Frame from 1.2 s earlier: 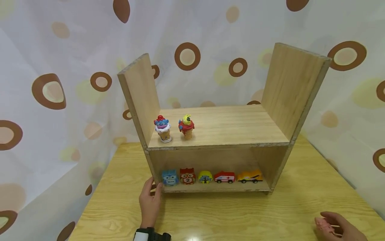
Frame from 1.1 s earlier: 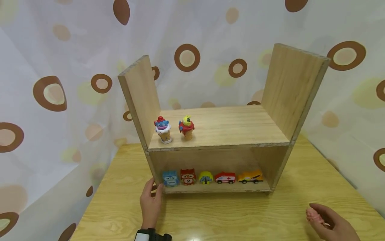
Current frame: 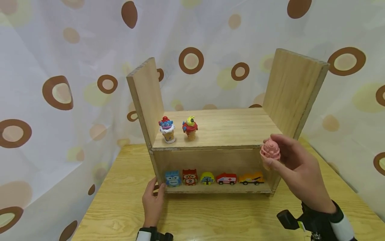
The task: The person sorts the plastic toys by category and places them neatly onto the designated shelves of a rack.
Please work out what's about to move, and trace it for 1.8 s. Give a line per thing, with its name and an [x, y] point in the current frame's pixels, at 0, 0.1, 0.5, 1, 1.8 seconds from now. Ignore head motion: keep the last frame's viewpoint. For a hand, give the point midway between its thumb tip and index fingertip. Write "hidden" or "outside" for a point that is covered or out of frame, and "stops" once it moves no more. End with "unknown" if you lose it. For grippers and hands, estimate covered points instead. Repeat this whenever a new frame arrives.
pink ice cream cone toy: [270, 152] [267, 148] [257, 133] [228, 122] hidden
right hand: [270, 148] [267, 143] [257, 128] [229, 118] unknown

